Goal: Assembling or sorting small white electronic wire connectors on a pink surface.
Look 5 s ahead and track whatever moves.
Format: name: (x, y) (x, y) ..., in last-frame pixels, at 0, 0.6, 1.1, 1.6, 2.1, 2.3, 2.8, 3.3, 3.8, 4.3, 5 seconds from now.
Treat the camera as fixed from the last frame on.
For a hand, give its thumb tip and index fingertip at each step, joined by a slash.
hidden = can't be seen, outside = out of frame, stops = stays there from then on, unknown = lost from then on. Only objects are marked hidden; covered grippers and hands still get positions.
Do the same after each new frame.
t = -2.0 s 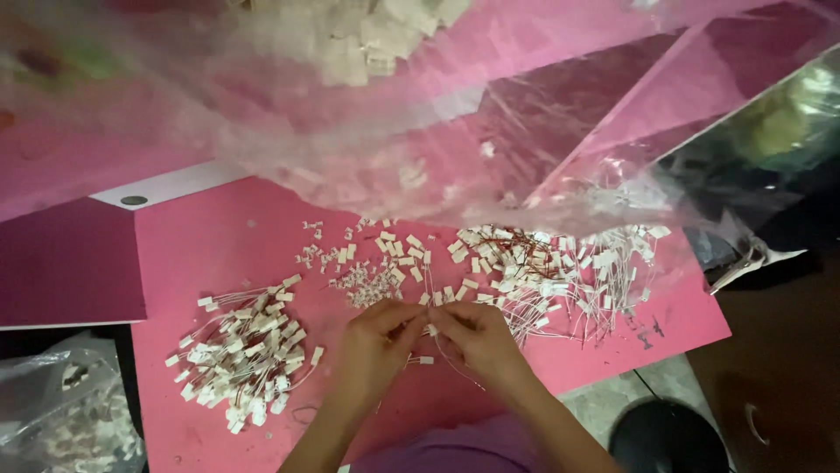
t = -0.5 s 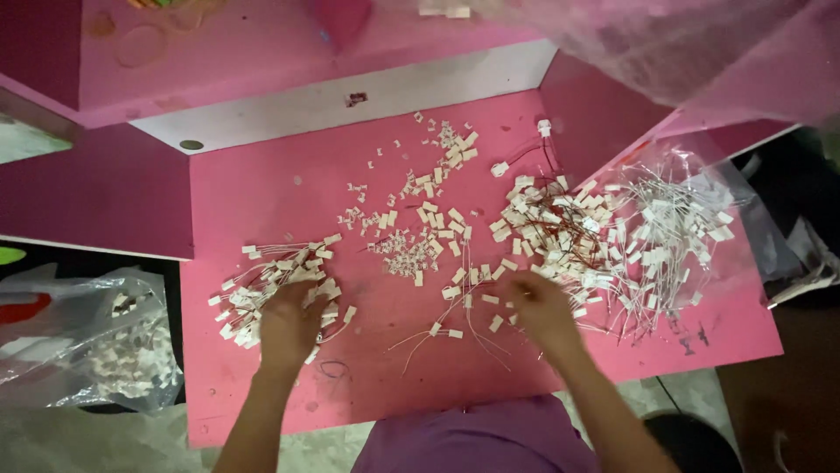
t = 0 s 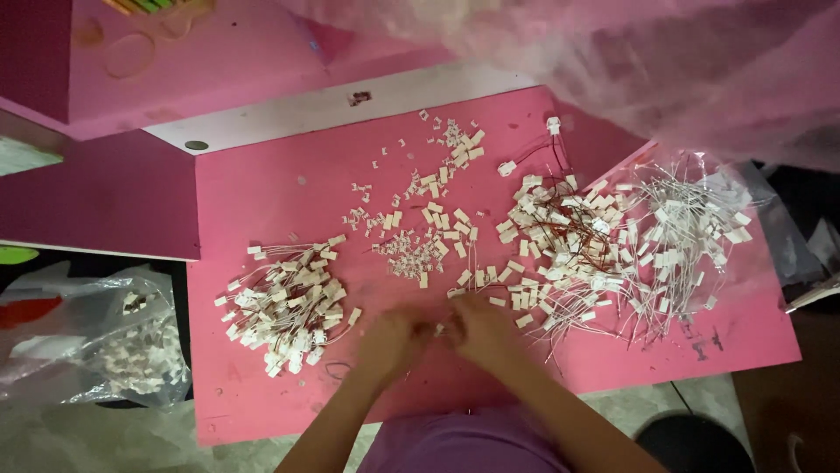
white plug with red and black wires: hidden hidden (502, 227) (443, 336) (428, 355) (421, 364) (404, 386) (431, 335) (423, 369) (417, 381) (397, 389)
left hand: (440, 331)/(431, 324) (430, 349)/(433, 335) (437, 339)/(432, 331) (426, 348)/(426, 338) (452, 341)/(444, 321) (448, 350)/(438, 337) (406, 361)/(418, 358) (429, 306)/(438, 300) (446, 310)/(459, 305) (451, 320)/(467, 323) (432, 330)/(434, 343)
right hand: (453, 327)/(450, 311) (536, 231)/(555, 182) (537, 235)/(516, 223) (452, 317)/(448, 296) (498, 270)/(491, 258) (473, 280)/(458, 271) (429, 268)/(432, 249) (441, 325)/(442, 346) (475, 285)/(463, 285) (475, 290)/(464, 301) (482, 311)/(458, 260)

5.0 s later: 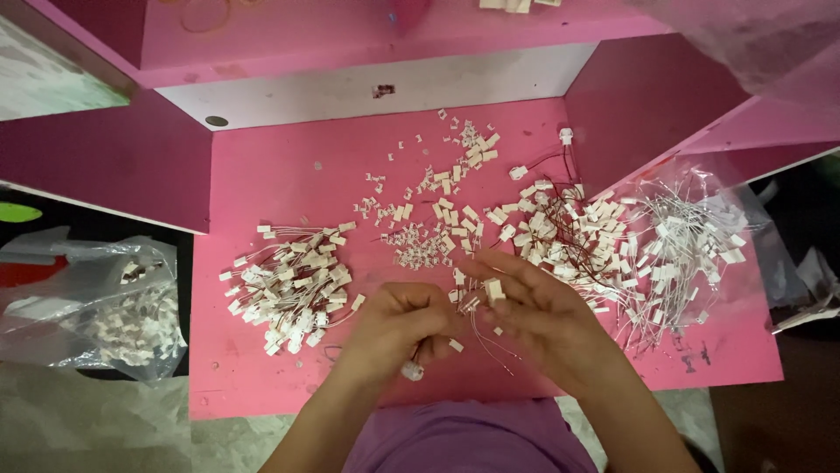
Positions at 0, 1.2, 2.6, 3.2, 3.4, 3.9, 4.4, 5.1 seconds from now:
white plug with red and black wires: (412, 372) (397, 369) hidden (463, 299) (467, 308) hidden hidden hidden
small white connector housing: (495, 289) (483, 316) (483, 297) (520, 297) (513, 295) (496, 299) (492, 295) (499, 307)
left hand: (449, 317)/(450, 330) (447, 320)/(443, 338) (456, 308)/(458, 319) (452, 263)/(448, 255) (458, 263)/(447, 254) (487, 281)/(486, 270) (483, 309)/(491, 287) (490, 325)/(497, 300)
right hand: (502, 301)/(478, 251) (484, 328)/(466, 306) (485, 314)/(473, 284) (524, 299)/(511, 297) (517, 293)/(508, 288) (504, 285)/(496, 292) (511, 297)/(499, 291) (517, 299)/(512, 297)

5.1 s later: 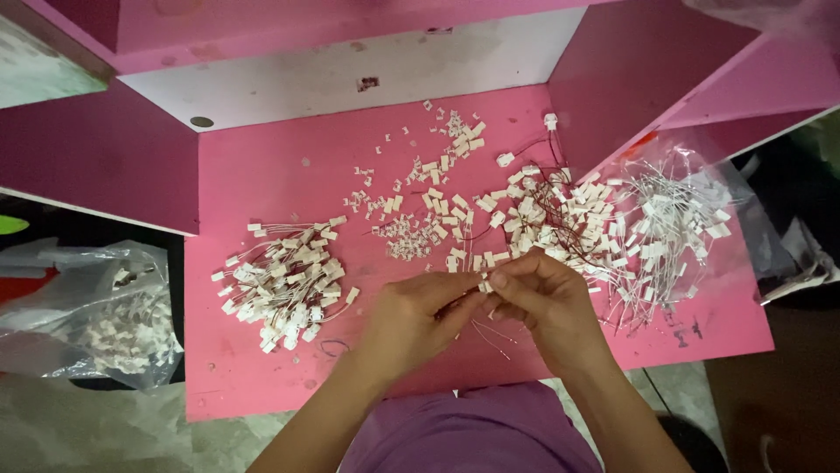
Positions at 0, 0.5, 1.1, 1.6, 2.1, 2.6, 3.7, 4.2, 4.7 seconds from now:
white plug with red and black wires: hidden hidden (455, 390) (463, 421) (459, 358) (446, 362) (431, 332) (425, 327) (420, 323)
small white connector housing: (484, 285) (503, 300) (477, 331) (464, 363) (499, 296) (500, 300) (487, 290) hidden hidden
white connector with white wires: (450, 329) (450, 329) (446, 330) (442, 332) hidden hidden (403, 376) hidden hidden
left hand: (475, 302)/(481, 278) (426, 319)/(425, 304) (438, 280)/(433, 269) (424, 249)/(433, 246) (459, 293)/(465, 292) (455, 292)/(463, 290) (440, 296)/(443, 309) (465, 298)/(461, 304) (452, 268)/(457, 270)
right hand: (502, 277)/(497, 276) (507, 288)/(503, 296) (466, 314)/(464, 322) (443, 345)/(448, 357) (493, 265)/(485, 263) (490, 269)/(488, 276) (497, 269)/(484, 267) (478, 268)/(470, 265) (486, 262)/(480, 261)

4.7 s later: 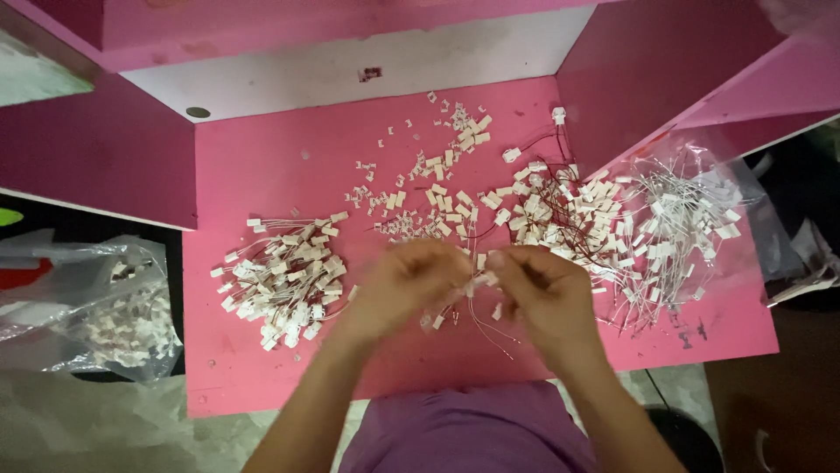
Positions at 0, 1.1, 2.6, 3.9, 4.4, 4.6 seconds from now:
white plug with red and black wires: (428, 321) (449, 352) hidden hidden hidden hidden
left hand: (461, 265)/(466, 267) (490, 292)/(496, 279) (509, 308)/(528, 269) (453, 342)/(456, 326) (399, 269)/(392, 273) (452, 281)/(443, 283)
right hand: (497, 260)/(490, 258) (508, 285)/(502, 291) (532, 276)/(535, 273) (462, 323)/(468, 351) (506, 261)/(502, 241) (506, 245)/(512, 235)

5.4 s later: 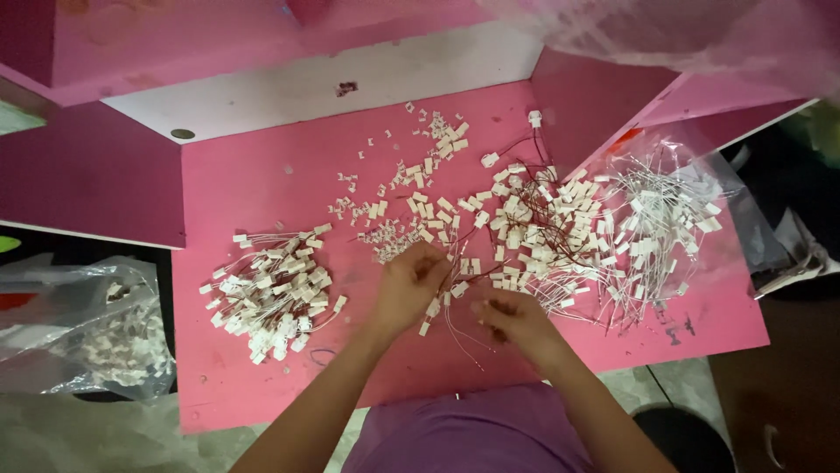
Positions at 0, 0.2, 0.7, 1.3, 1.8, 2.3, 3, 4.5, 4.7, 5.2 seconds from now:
white plug with red and black wires: (433, 307) (432, 326) (428, 334) (415, 345) hidden hidden hidden (424, 313) (471, 340) (460, 337)
small white connector housing: hidden (478, 271) (475, 269) (477, 270) (494, 277) (492, 287) (494, 288) (493, 291) (517, 299) (514, 302)
left hand: (445, 267)/(446, 266) (456, 277)/(455, 279) (465, 289)/(469, 293) (460, 303)/(464, 309) (457, 301)/(457, 306) (460, 311)/(454, 312) (461, 313)/(454, 317) (462, 282)/(461, 282) (423, 298)/(423, 294) (435, 247)/(428, 244)
right hand: (473, 310)/(467, 299) (481, 280)/(472, 268) (492, 270)/(483, 272) (485, 277)/(481, 284) (501, 281)/(481, 265) (508, 278)/(486, 277) (508, 271)/(484, 281) (505, 279)/(487, 287) (525, 284)/(514, 293) (521, 286)/(510, 297)

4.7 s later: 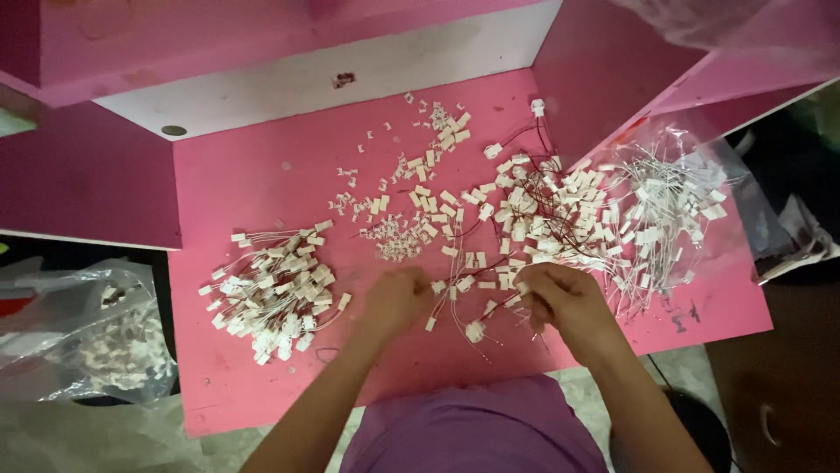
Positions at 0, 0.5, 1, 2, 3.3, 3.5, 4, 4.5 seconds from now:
white plug with red and black wires: (475, 331) (464, 329) (437, 333) hidden (454, 370) (465, 388) (473, 367) (468, 340)
small white connector housing: (521, 289) (518, 292) (483, 292) (492, 283) (484, 329) (491, 334) (517, 293) (517, 286)
white connector with white wires: (430, 323) (430, 323) hidden hidden (463, 299) (464, 326) (429, 392) hidden
left hand: (425, 290)/(425, 286) (436, 238)/(428, 236) (477, 269)/(481, 261) (486, 295)/(490, 277) (456, 269)/(467, 265) (444, 244)/(457, 243) (490, 305)/(497, 321) (487, 277)/(492, 293)
right hand: (529, 274)/(517, 284) (524, 277)/(513, 288) (491, 281)/(480, 282) (503, 275)/(502, 282) (476, 308)/(467, 309) (483, 311)/(474, 307) (514, 261)/(503, 261) (515, 256)/(507, 260)

